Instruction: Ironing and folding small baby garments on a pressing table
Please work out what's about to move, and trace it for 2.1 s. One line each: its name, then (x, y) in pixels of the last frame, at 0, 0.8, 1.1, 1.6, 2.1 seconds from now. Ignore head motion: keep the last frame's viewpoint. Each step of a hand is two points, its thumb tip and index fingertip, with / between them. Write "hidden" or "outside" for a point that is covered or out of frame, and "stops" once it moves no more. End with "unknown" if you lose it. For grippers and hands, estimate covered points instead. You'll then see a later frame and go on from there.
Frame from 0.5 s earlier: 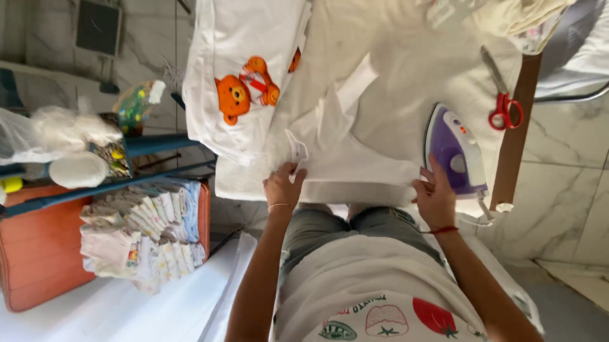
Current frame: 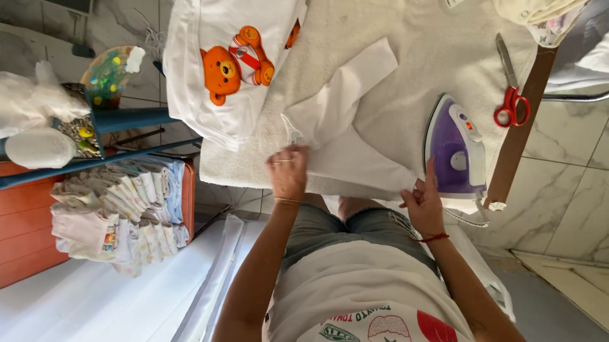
small white baby pants: (341, 136) (326, 129) stops
purple and white iron: (456, 149) (429, 164) (352, 167) (379, 176) (347, 176)
left hand: (300, 154)/(297, 153) (350, 208)/(351, 200) (245, 162)/(246, 166) (242, 152)/(238, 157) (241, 152)/(237, 156)
right hand: (408, 192)/(431, 165) (422, 177)/(435, 145) (342, 185)/(344, 154) (371, 193)/(374, 163) (338, 194)/(327, 167)

